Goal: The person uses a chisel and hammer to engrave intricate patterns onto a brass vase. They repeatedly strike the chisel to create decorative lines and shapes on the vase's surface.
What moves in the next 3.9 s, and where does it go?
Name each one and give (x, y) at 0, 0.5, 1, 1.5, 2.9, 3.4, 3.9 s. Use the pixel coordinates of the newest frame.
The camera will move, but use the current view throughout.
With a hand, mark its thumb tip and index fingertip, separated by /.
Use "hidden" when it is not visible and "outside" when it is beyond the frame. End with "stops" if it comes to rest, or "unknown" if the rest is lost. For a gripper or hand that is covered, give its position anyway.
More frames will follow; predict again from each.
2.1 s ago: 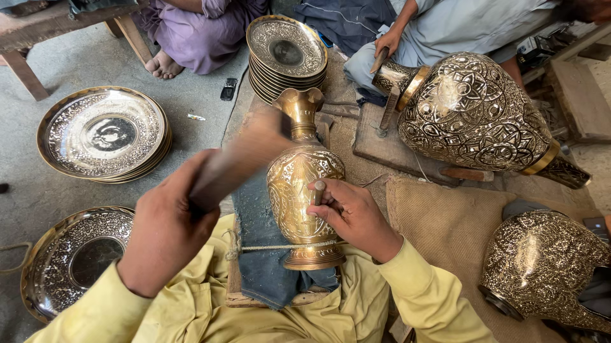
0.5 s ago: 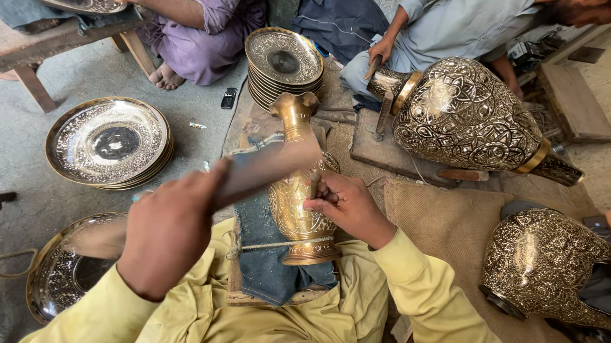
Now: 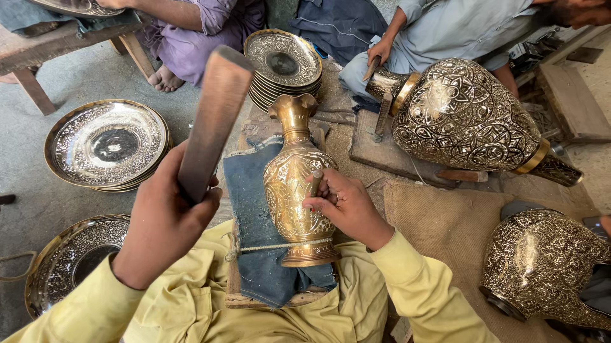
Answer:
wooden hammer stick: (196, 176) (210, 184) (211, 181) (198, 187) (199, 158) (201, 164) (208, 164)
left hand: (217, 193)/(205, 145) (210, 198)/(225, 148) (210, 194)/(219, 144) (201, 198)/(224, 150) (210, 157)/(241, 124) (208, 166)/(235, 130) (211, 171)/(236, 129)
right hand: (307, 201)/(308, 182) (307, 202)/(307, 183) (306, 201)/(307, 182) (306, 203)/(307, 183) (305, 190)/(313, 174) (306, 189)/(312, 172) (305, 189)/(310, 169)

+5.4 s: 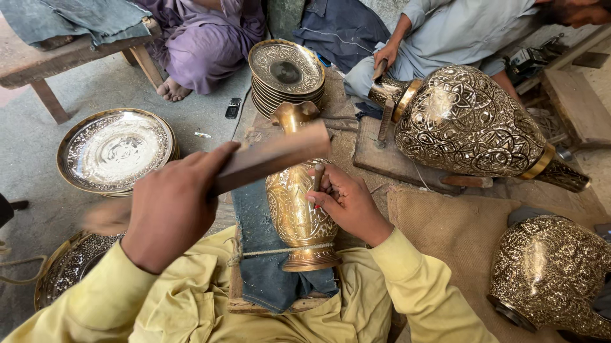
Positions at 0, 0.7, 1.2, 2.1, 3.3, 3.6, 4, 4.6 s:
wooden hammer stick: (210, 179) (203, 197) (197, 184) (203, 187) (203, 169) (204, 172) (195, 186) (204, 178)
small metal chisel: (317, 181) (315, 186) (307, 179) stops
left hand: (212, 185)/(232, 148) (207, 200)/(230, 158) (202, 186)/(209, 151) (205, 190)/(218, 151) (227, 180)/(214, 128) (217, 183)/(214, 133) (198, 187)/(220, 155) (207, 183)/(221, 146)
right hand: (309, 195)/(308, 175) (310, 197)/(310, 183) (301, 196)/(299, 169) (301, 194)/(303, 173) (303, 188)/(301, 164) (301, 191)/(299, 162) (299, 192)/(304, 173) (300, 190)/(301, 165)

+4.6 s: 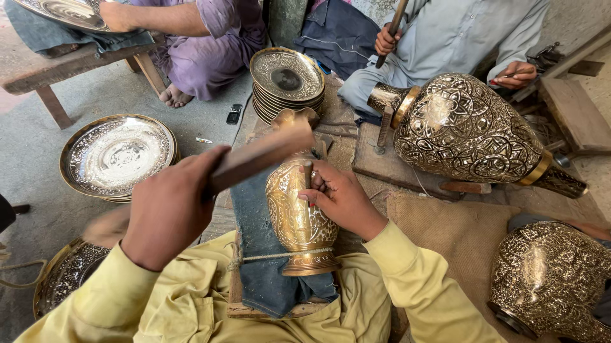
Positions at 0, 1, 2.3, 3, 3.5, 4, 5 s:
wooden hammer stick: (205, 181) (181, 194) (204, 168) (208, 166) (207, 165) (211, 171) (200, 184)
left hand: (209, 187)/(223, 150) (203, 181)/(223, 165) (214, 175)/(233, 135) (212, 173)/(231, 128) (208, 175)/(226, 130) (221, 182)/(224, 131) (206, 183)/(227, 148)

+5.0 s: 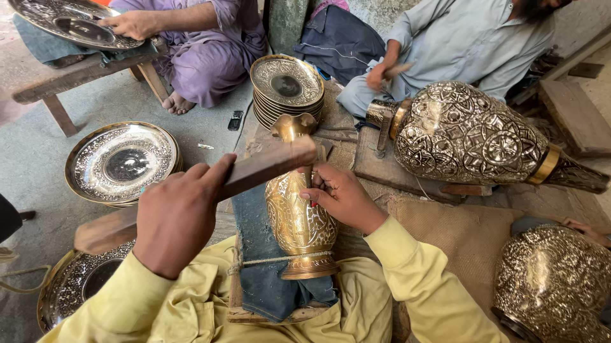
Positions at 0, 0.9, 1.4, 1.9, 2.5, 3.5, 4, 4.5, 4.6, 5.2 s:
wooden hammer stick: (200, 191) (213, 193) (189, 187) (203, 161) (206, 174) (218, 141) (230, 149) (196, 178) (200, 161) (216, 138)
small metal chisel: (308, 179) (308, 183) (317, 173) (315, 174) (314, 174) (320, 169) (319, 171) (325, 166) stops
left hand: (206, 189)/(227, 155) (219, 203)/(225, 159) (209, 181)/(226, 161) (219, 156)/(237, 142) (214, 176)/(238, 141) (219, 145)/(235, 114) (231, 155)/(251, 120) (218, 172)/(230, 162) (220, 156)/(239, 133) (230, 136)/(249, 122)
right hand: (303, 193)/(302, 173) (305, 197)/(299, 175) (305, 186)/(311, 160) (305, 185)/(310, 164) (305, 185)/(312, 179) (307, 182)/(314, 159) (307, 182)/(313, 162) (312, 180)/(317, 158) stops

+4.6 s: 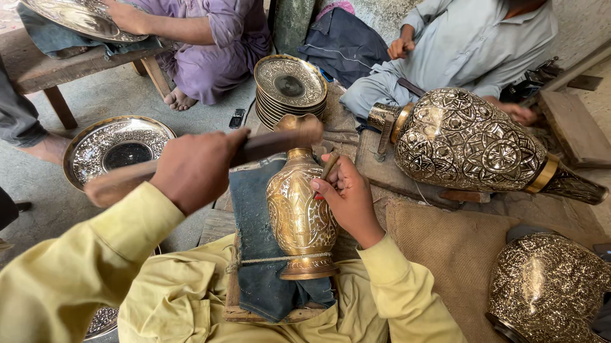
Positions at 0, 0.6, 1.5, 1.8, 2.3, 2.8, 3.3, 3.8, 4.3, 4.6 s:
wooden hammer stick: (205, 160) (223, 138) (209, 148) (230, 142) (234, 146) (211, 173) (201, 176) (239, 126) (226, 125) (242, 111)
left hand: (226, 156)/(245, 134) (237, 137)/(257, 124) (237, 141)/(249, 132) (239, 149)/(260, 112) (241, 153)/(258, 116) (224, 171)/(246, 140) (226, 168)/(236, 160) (260, 124)/(264, 116) (263, 129)/(267, 129) (264, 118)/(280, 103)
right hand: (314, 182)/(321, 160) (313, 180)/(320, 158) (314, 181)/(319, 159) (314, 181)/(317, 159) (316, 182)/(318, 161) (313, 183)/(317, 172) (318, 181)/(329, 158) stops

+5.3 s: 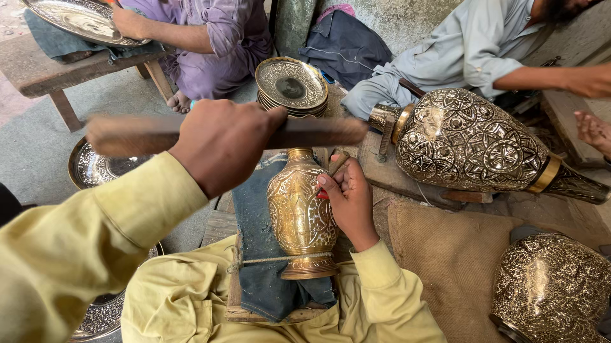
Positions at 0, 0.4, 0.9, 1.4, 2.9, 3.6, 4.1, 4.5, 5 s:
wooden hammer stick: (227, 134) (233, 147) (210, 194) (217, 142) (266, 117) (267, 113) (270, 112) (242, 128) (249, 133)
left hand: (260, 133)/(268, 127) (256, 146)/(273, 126) (218, 192)/(240, 159) (250, 137)/(275, 122) (279, 119)/(300, 106) (276, 119)/(293, 104) (277, 120)/(299, 101) (273, 126)/(283, 125) (267, 130)/(290, 113)

